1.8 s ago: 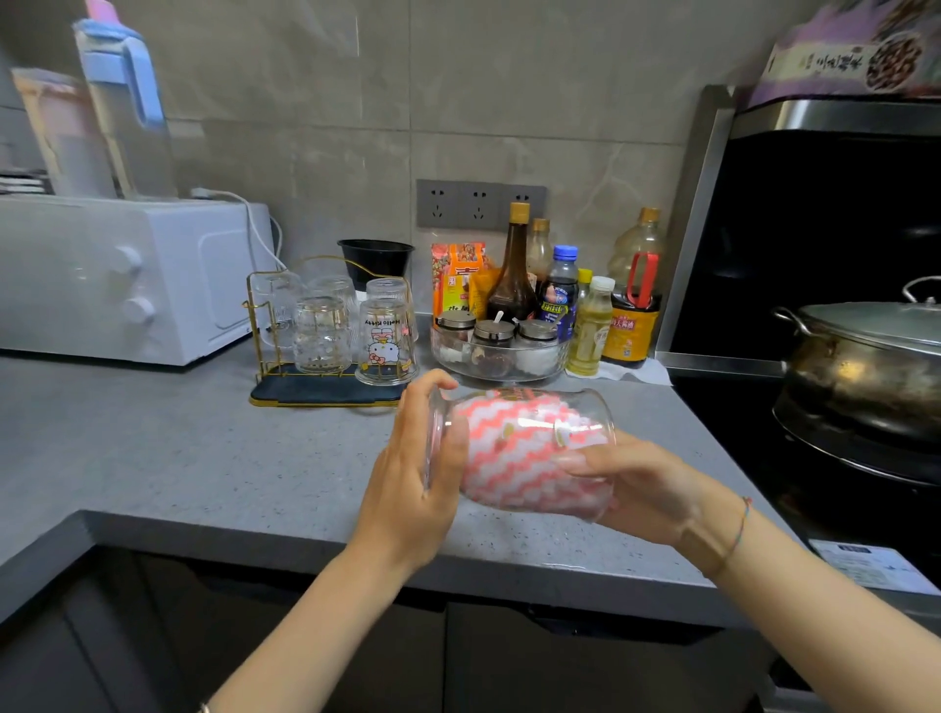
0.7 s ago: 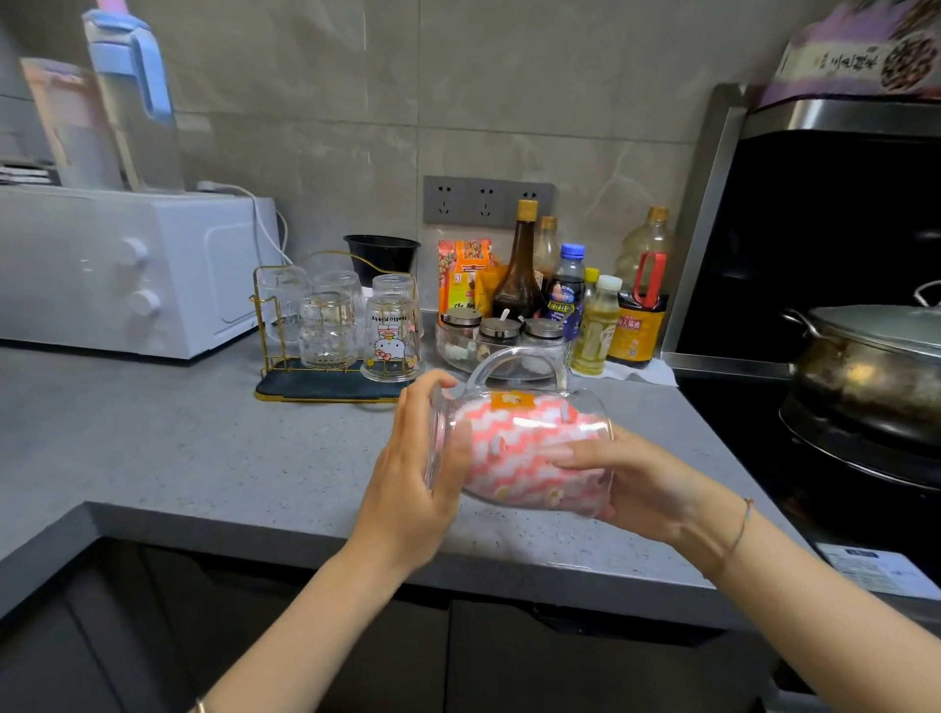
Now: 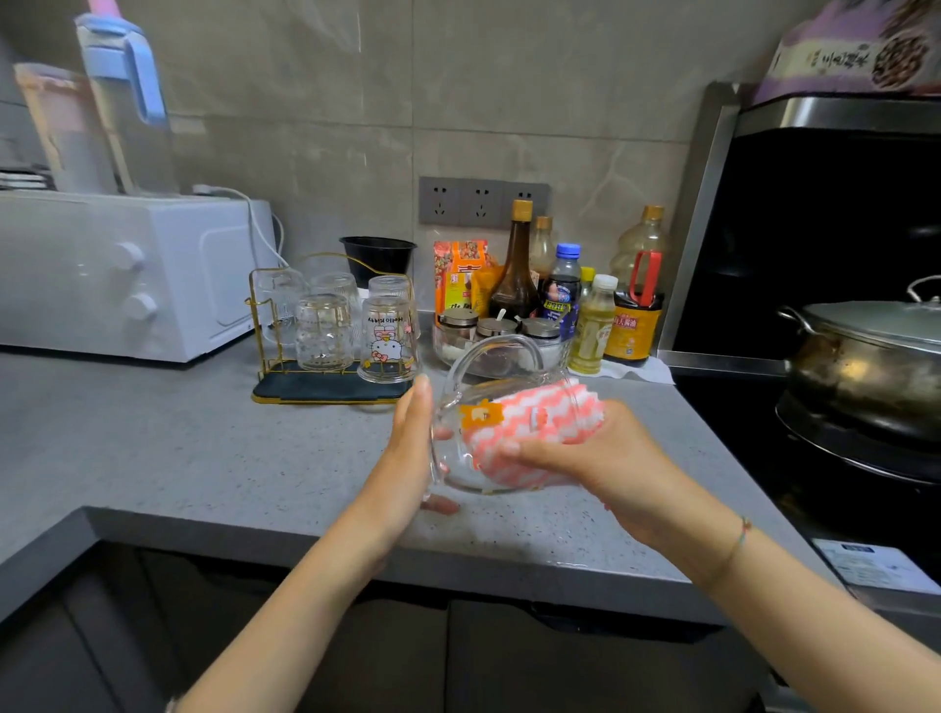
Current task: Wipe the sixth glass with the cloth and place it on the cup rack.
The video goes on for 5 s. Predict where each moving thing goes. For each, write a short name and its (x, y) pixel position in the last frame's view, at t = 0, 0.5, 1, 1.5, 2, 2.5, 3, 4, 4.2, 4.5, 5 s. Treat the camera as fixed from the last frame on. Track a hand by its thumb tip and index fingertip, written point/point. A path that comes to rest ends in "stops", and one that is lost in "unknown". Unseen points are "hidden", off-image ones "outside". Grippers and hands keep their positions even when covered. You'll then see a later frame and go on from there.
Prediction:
clear glass mug with handle and cartoon print: (509, 435) (515, 443) (514, 441) (490, 433) (510, 442) (507, 442) (514, 453) (510, 448) (514, 454) (513, 453) (504, 452)
pink and white zigzag cloth: (535, 429) (527, 439) (525, 436) (512, 435) (513, 434) (514, 438) (516, 449) (511, 446) (511, 459) (522, 453) (548, 400)
left hand: (422, 378)/(441, 363) (463, 408)/(466, 367) (436, 366)/(451, 365) (425, 373)/(441, 371) (443, 403)/(463, 340) (413, 371)/(456, 371) (445, 405)/(455, 333) (447, 409)/(455, 355) (447, 413)/(457, 353) (448, 419)/(457, 357) (498, 449)/(514, 403)
right hand: (501, 460)/(503, 429) (524, 487)/(488, 434) (510, 481)/(492, 427) (544, 468)/(486, 418) (527, 417)/(497, 420) (498, 494)/(476, 430) (528, 436)/(484, 416) (597, 439)/(496, 414) (590, 397)/(476, 426) (538, 421)/(486, 418) (537, 426)/(513, 394)

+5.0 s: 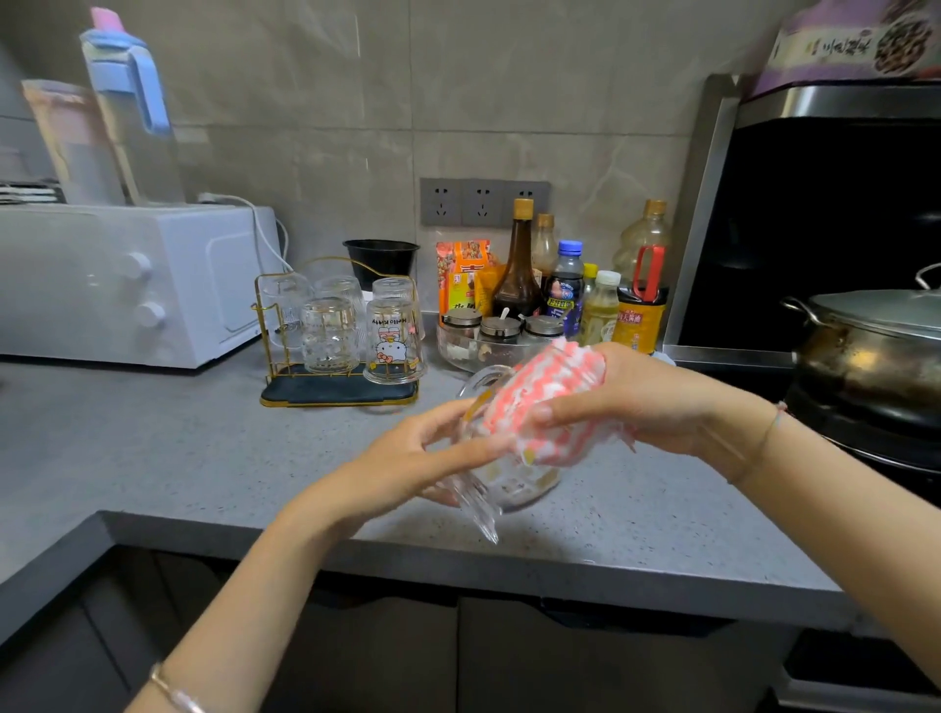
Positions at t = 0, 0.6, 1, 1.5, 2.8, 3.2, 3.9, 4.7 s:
clear glass mug with handle and cartoon print: (507, 448) (485, 406) (460, 420) (459, 397) (485, 367) (504, 397) (504, 391) (500, 400)
pink and white zigzag cloth: (550, 397) (573, 327) (477, 390) (497, 403) (556, 261) (533, 332) (521, 325) (527, 338)
left hand: (501, 446)/(517, 401) (479, 363)/(529, 418) (465, 353)/(531, 397) (467, 340)/(542, 405) (508, 391)/(486, 347) (511, 416)/(502, 361) (573, 445)/(483, 330) (561, 438)/(502, 345)
right hand: (540, 423)/(516, 391) (591, 306)/(558, 295) (493, 434)/(471, 378) (499, 449)/(471, 398) (565, 234)/(525, 229) (499, 304)/(514, 345) (482, 295)/(492, 325) (499, 305)/(514, 349)

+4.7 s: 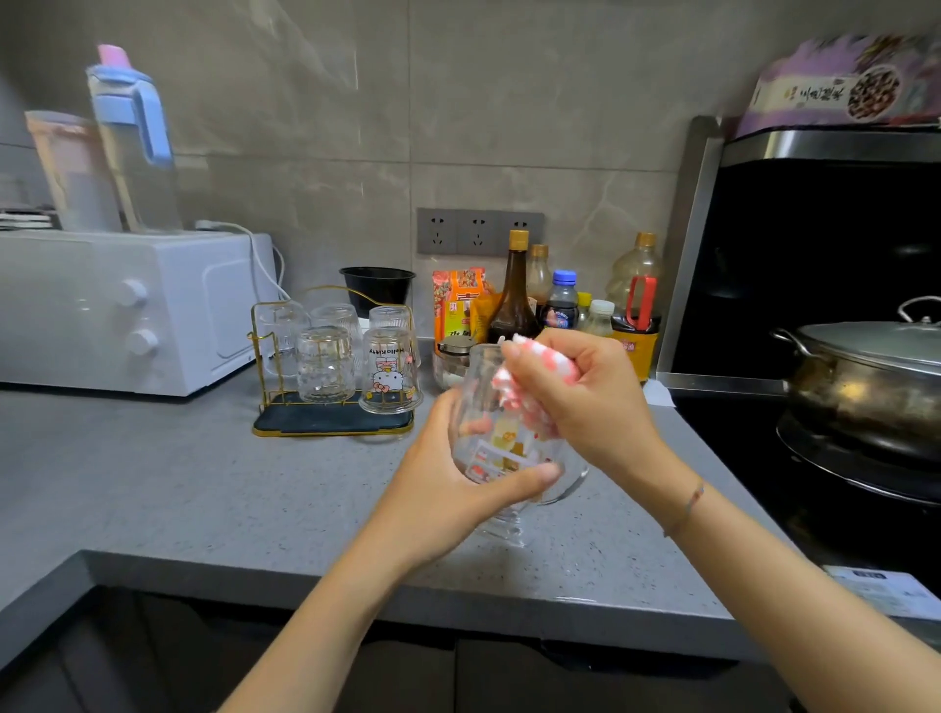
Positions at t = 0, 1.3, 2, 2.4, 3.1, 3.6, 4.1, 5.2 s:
clear glass mug with handle and cartoon print: (503, 438) (534, 416) (501, 418) (506, 421) (508, 429) (512, 428) (479, 466) (372, 421)
pink and white zigzag cloth: (529, 376) (582, 351) (550, 361) (557, 357) (546, 373) (523, 364) (519, 410) (502, 493)
left hand: (566, 480)/(503, 381) (521, 394)/(564, 395) (453, 352)/(537, 359) (492, 398)/(489, 367) (483, 431)/(549, 444) (582, 456)/(512, 354) (460, 462)/(506, 433) (382, 390)/(388, 396)
right hand: (502, 344)/(517, 387) (580, 298)/(561, 338) (541, 302)/(522, 351) (545, 314)/(524, 343) (542, 317)/(528, 373) (512, 321)/(513, 376) (524, 362)/(483, 408) (449, 427)/(448, 436)

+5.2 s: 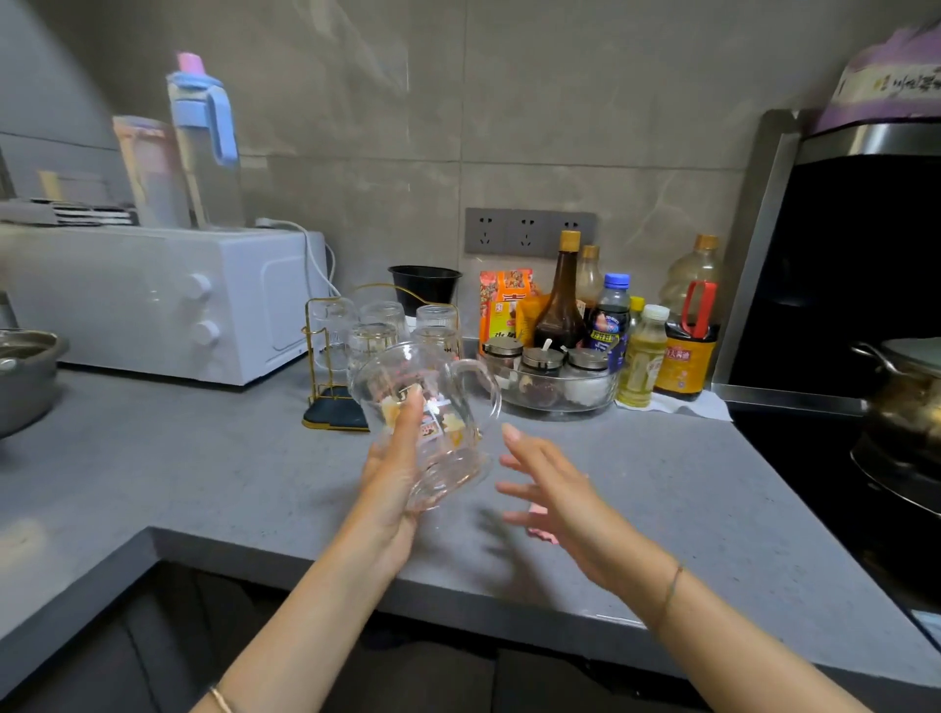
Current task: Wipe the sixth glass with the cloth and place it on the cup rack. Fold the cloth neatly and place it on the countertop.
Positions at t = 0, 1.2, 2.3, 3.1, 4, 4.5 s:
clear glass mug with handle and cartoon print: (422, 420) (277, 302) (309, 366) (299, 355) (318, 366) (318, 366)
pink and white zigzag cloth: (545, 526) (545, 526) (545, 526) (545, 526) (580, 505) (615, 483)
left hand: (435, 390)/(437, 396) (197, 312)/(235, 300) (268, 369)/(261, 361) (306, 369)/(299, 361) (568, 461)/(580, 450) (602, 397)/(586, 408)
right hand: (501, 432)/(496, 440) (236, 253)/(276, 223) (277, 329)/(311, 305) (359, 324)/(371, 294) (607, 481)/(607, 492) (627, 390)/(623, 405)

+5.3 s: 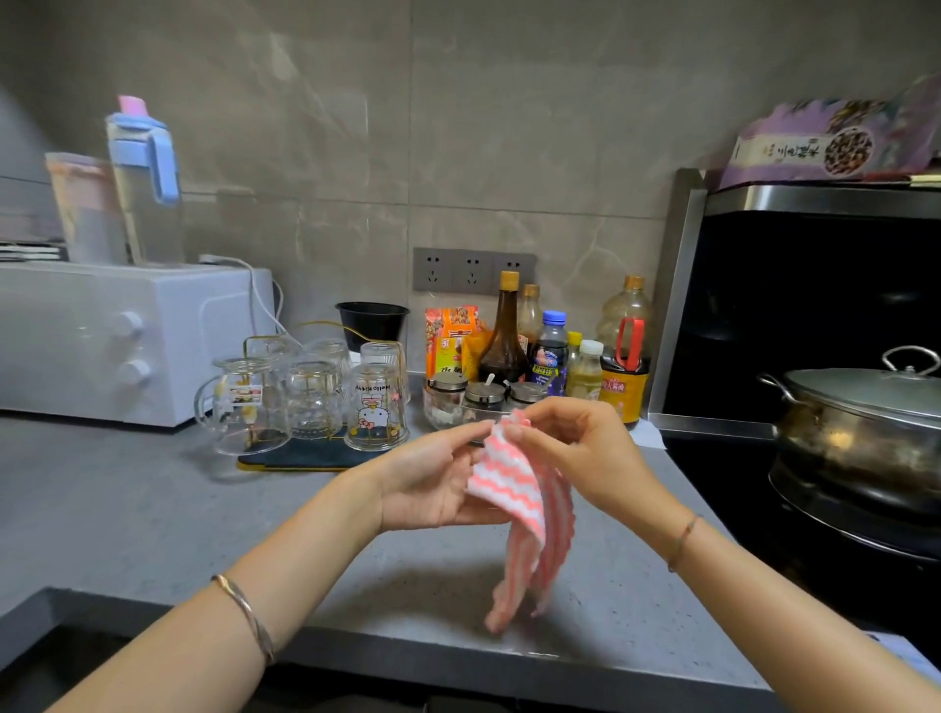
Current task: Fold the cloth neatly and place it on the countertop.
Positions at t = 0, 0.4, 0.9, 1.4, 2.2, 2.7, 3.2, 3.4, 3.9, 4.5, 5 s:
pink and white zigzag cloth: (526, 507) (502, 507) (523, 494) (512, 486) (517, 515) (528, 607) (527, 597) (522, 589) (521, 614) (522, 586) (524, 595)
left hand: (503, 426)/(530, 459) (503, 418)/(509, 437) (512, 395)/(526, 402) (490, 386)/(493, 395) (495, 495)/(488, 497) (502, 565)/(492, 572) (504, 550)/(502, 536) (522, 626)/(527, 616) (493, 648)/(508, 623) (491, 558)/(496, 556) (484, 583)/(487, 580)
right hand: (503, 432)/(503, 425) (491, 454)/(489, 446) (526, 413)/(522, 409) (562, 396)/(566, 396) (555, 517)/(558, 498) (557, 583)/(566, 569) (552, 566)/(558, 552) (540, 626)/(529, 615) (552, 667)/(542, 643) (544, 571)/(543, 573) (504, 583)/(527, 587)

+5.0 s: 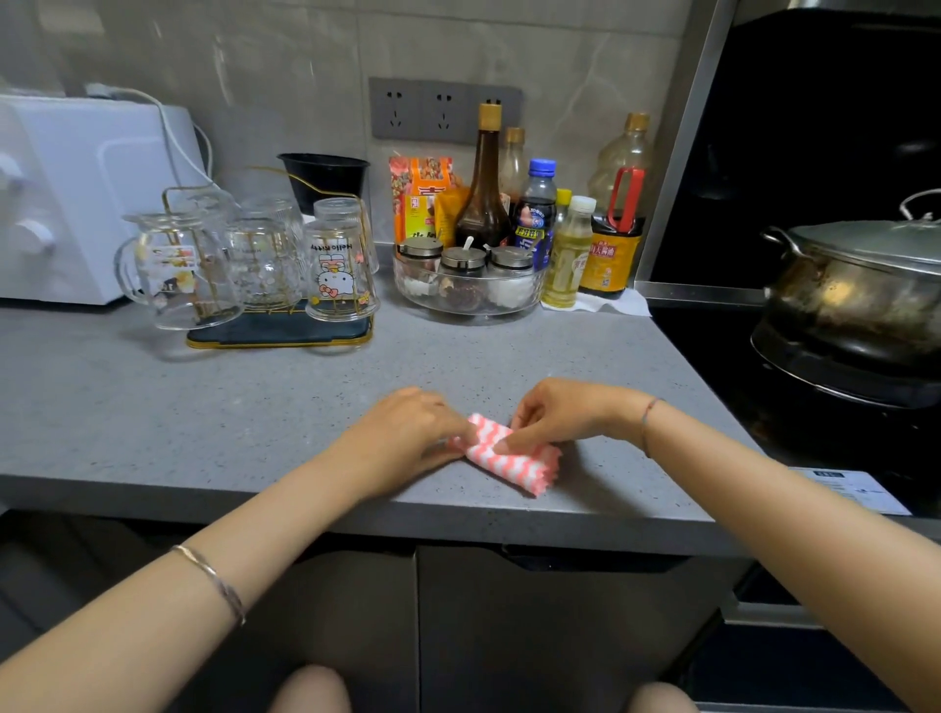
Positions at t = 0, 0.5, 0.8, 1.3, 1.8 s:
pink and white zigzag cloth: (512, 454) (491, 414) (441, 335) (397, 315) (395, 321)
left hand: (469, 447)/(472, 444) (423, 394)/(434, 383) (367, 349)/(367, 346) (377, 364)/(367, 348) (379, 365)/(367, 349)
right hand: (490, 445)/(512, 449) (480, 404)/(482, 404) (444, 331)/(437, 325) (403, 313)/(403, 312) (396, 325)/(399, 318)

